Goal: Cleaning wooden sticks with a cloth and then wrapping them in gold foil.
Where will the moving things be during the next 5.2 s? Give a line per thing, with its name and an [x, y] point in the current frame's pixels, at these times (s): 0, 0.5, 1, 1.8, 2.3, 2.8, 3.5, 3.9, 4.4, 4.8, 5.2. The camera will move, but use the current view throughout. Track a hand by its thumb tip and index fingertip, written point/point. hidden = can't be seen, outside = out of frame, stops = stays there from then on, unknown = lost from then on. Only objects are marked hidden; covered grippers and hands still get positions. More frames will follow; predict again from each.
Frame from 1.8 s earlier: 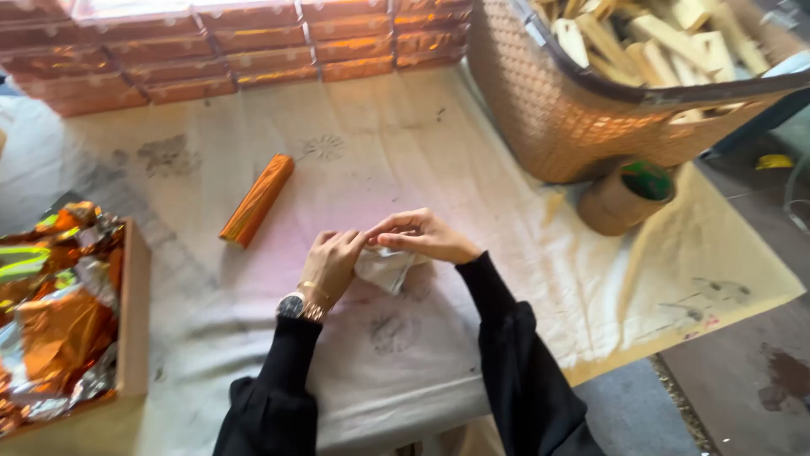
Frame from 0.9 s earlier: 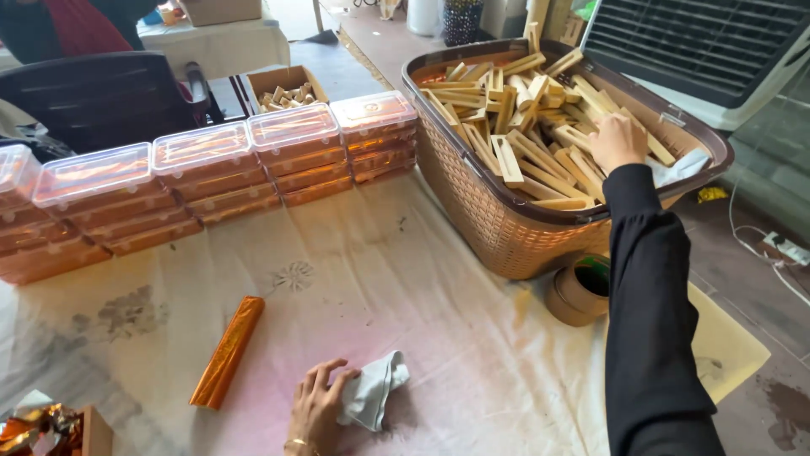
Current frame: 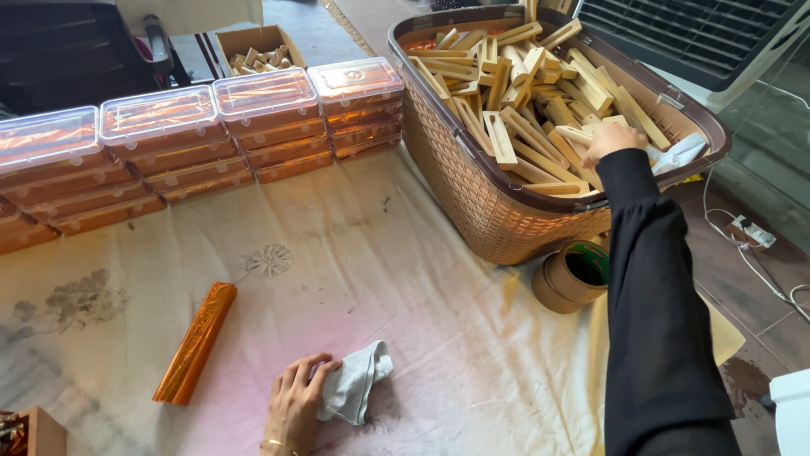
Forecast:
small white cloth: [354, 383] [352, 381] [360, 399] [327, 369] [355, 328] [400, 308] [364, 324] [359, 341] [350, 330] [305, 380] [304, 381]
slotted wooden stick: [580, 137] [578, 65] [329, 208] [321, 326] [325, 311] [346, 327] [351, 333] [349, 333] [348, 332] [358, 320] [355, 319]
slotted wooden stick: [605, 125] [592, 52] [316, 212] [312, 421] stops
left hand: [320, 391]/[334, 364] [322, 404]/[336, 358] [336, 414]/[342, 390] [319, 377]/[299, 349] [324, 362]/[306, 347] [308, 354]/[320, 349] [312, 356]/[317, 335] [312, 353]/[303, 331] stops
right hand: [576, 168]/[599, 147] [596, 74]/[619, 68] [377, 215]/[366, 183] [333, 358]/[332, 326] [358, 344]/[355, 328] [394, 303]/[385, 294] [375, 336]/[359, 318] [365, 346]/[351, 330] [360, 340]/[355, 327] [344, 379]/[318, 375] [352, 385]/[317, 375]

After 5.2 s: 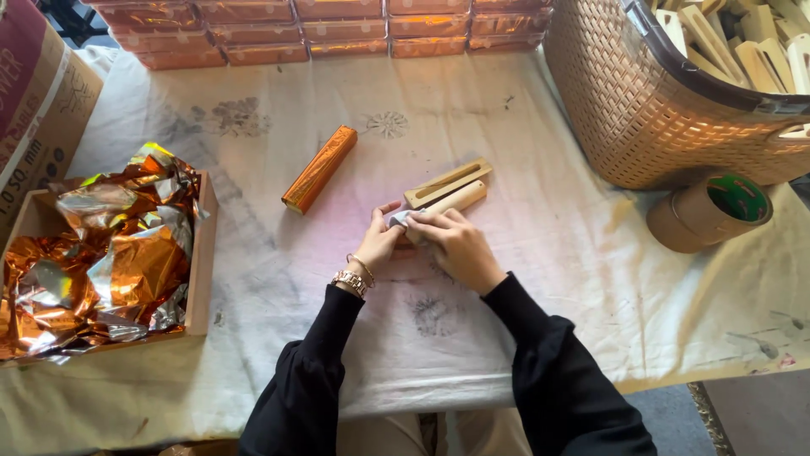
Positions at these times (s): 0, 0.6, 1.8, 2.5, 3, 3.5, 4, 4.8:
small white cloth: [402, 220] [406, 219] [416, 224] [472, 184] [467, 188] [465, 188] [457, 195] [415, 219]
right hand: [441, 239]/[415, 218] [440, 237]/[417, 215] [428, 238]/[412, 224] [483, 195]/[462, 178] [477, 199]/[457, 182] [470, 202]/[453, 185] [465, 205]/[449, 189] [428, 232]/[413, 218]

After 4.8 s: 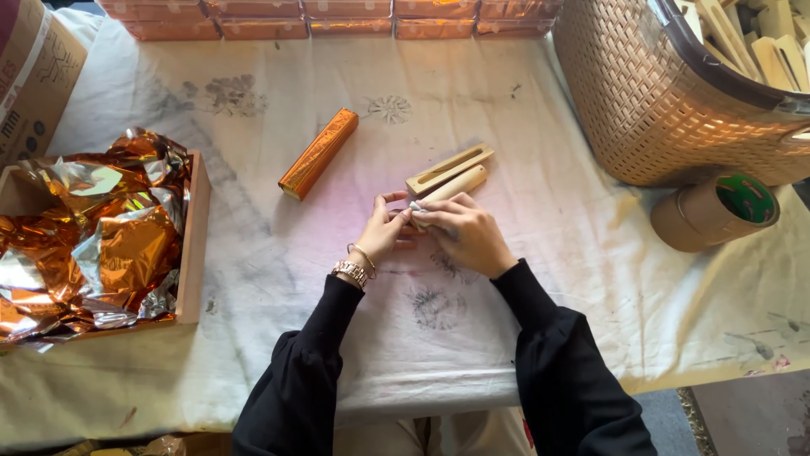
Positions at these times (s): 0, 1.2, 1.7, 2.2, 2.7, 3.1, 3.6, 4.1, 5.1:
small white cloth: [419, 213] [470, 182] [464, 189] [456, 186] [452, 190] [421, 200] stops
right hand: [432, 226]/[417, 212] [470, 198]/[460, 182] [468, 201]/[452, 180] [464, 202]/[448, 181] [460, 205]/[440, 182] [441, 221]/[419, 203] [441, 224]/[419, 205] [439, 225]/[418, 207] [449, 218]/[426, 198]

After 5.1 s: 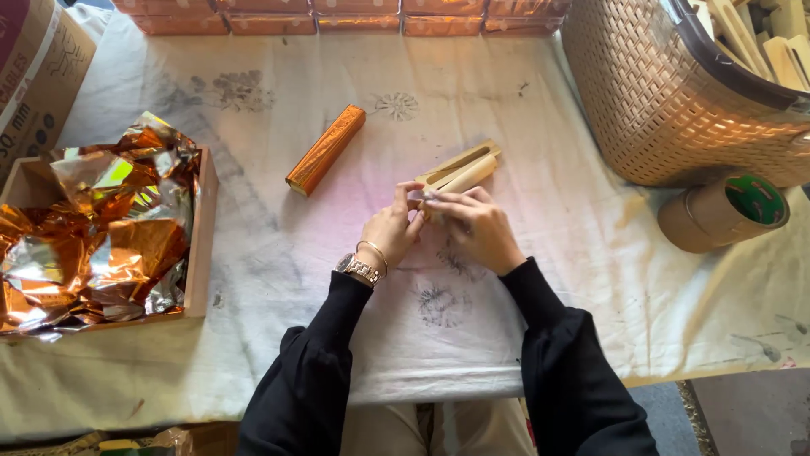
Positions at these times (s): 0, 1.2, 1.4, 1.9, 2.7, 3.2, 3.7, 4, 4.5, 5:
small white cloth: [423, 199] [462, 181] [427, 199] [425, 201] [473, 181] [473, 182] [469, 183] [442, 195] [451, 196] [451, 193]
right hand: [456, 217]/[433, 197] [471, 191]/[462, 173] [443, 220]/[426, 205] [441, 220]/[426, 210] [484, 191]/[471, 176] [490, 191]/[471, 174] [483, 194]/[469, 178] [456, 210]/[439, 202] [454, 211]/[445, 206] [455, 212]/[445, 206]

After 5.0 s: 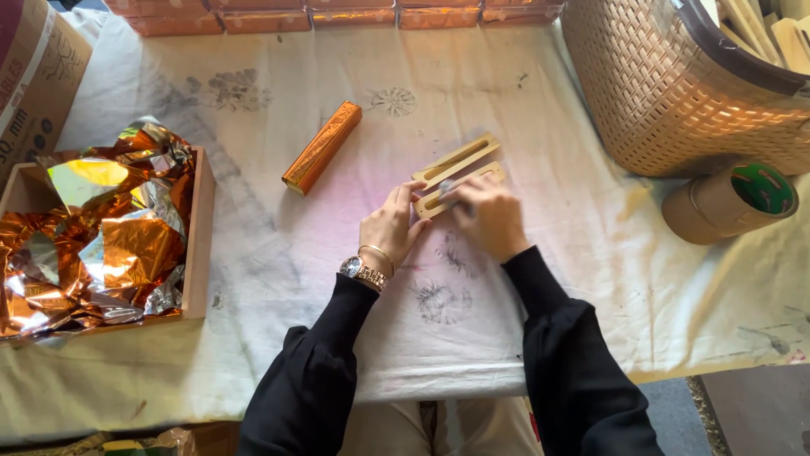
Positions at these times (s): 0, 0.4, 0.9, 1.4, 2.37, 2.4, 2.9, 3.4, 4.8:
small white cloth: [449, 191] [429, 195] [429, 200] [429, 206] [429, 201] [423, 205] [420, 206] [422, 204] [467, 181]
left hand: [427, 222]/[419, 185] [424, 223]/[417, 179] [424, 223]/[418, 180] [421, 200]/[417, 190] [425, 220]/[412, 205] [424, 220]/[411, 206] [424, 223]/[409, 207] [423, 225]/[408, 210] [428, 213]/[415, 210]
right hand: [454, 211]/[444, 204] [437, 214]/[426, 200] [442, 218]/[427, 207] [449, 216]/[433, 203] [454, 209]/[437, 199] [446, 215]/[427, 206] [445, 220]/[424, 206] [445, 213]/[424, 201] [482, 189]/[471, 172]

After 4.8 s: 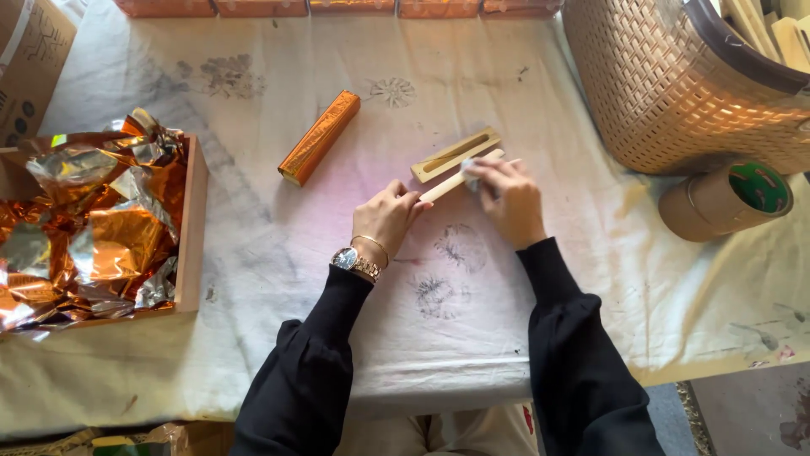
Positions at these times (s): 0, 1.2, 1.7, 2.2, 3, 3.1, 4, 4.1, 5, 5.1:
small white cloth: [471, 172] [437, 191] [433, 193] [465, 176] [470, 178] [482, 175] [477, 174] [483, 176] [478, 175] [457, 189]
slotted wooden stick: [457, 180] [465, 174] [469, 175] [462, 178] [460, 196] [459, 193] stops
left hand: [430, 204]/[416, 201] [428, 202]/[418, 199] [429, 205]/[418, 197] [434, 206]/[417, 203] [443, 219]/[425, 206] [439, 217]/[422, 202] [434, 213]/[416, 195] [433, 211]/[415, 193] [429, 219]/[420, 205] [424, 219]/[419, 205]
right hand: [486, 181]/[475, 163] [448, 202]/[436, 188] [448, 206]/[435, 193] [471, 191]/[463, 171] [471, 189]/[466, 177] [488, 182]/[483, 172] [475, 189]/[472, 183] [491, 180]/[486, 174] [484, 185]/[477, 173] [469, 196]/[462, 187]

